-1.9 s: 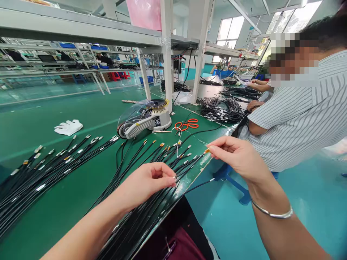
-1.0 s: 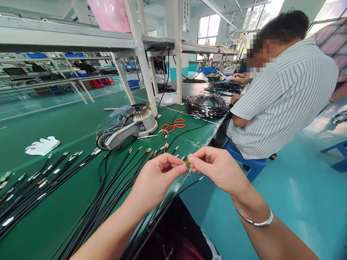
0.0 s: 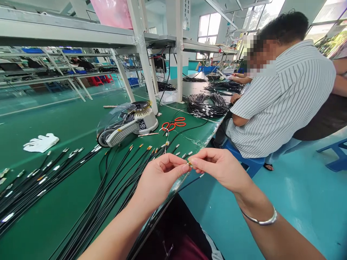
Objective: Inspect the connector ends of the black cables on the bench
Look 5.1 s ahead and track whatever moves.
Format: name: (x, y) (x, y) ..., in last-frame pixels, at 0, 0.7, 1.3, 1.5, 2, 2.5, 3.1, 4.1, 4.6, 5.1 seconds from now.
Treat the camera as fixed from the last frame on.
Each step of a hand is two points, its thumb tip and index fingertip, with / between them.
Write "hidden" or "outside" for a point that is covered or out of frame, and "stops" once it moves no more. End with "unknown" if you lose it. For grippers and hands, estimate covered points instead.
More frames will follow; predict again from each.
black cable with amber-taped connector: (187, 166) (190, 169) (192, 171) (192, 171) (201, 172) (169, 181) hidden hidden hidden hidden
left hand: (192, 166)/(187, 167) (194, 173)/(192, 182) (195, 173)/(193, 184) (197, 173)/(194, 183) (192, 184)/(197, 184) outside outside outside outside outside
right hand: (191, 160)/(191, 166) (197, 165)/(200, 168) (197, 168)/(202, 172) (196, 170)/(200, 173) (196, 172)/(202, 177) (189, 160)/(186, 156) (106, 244)/(102, 250) outside outside outside

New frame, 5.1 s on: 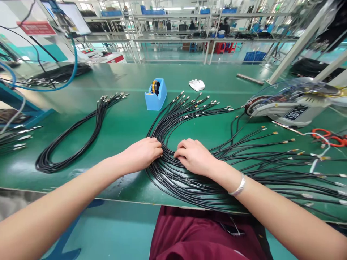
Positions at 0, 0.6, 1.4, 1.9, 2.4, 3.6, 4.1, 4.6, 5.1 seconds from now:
black cable with metal connectors: hidden hidden hidden (192, 159) (192, 139) (192, 158) (186, 150) (197, 155) (209, 145)
left hand: (160, 154)/(159, 158) (162, 157)/(161, 161) (162, 147)/(166, 153) unknown
right hand: (178, 157)/(176, 159) (183, 160)/(185, 166) (180, 160)/(178, 160) (200, 169)/(196, 165) (212, 144)/(205, 139) (214, 164)/(214, 164) (222, 158)/(219, 163) (218, 156)/(209, 153) (242, 153)/(232, 153)

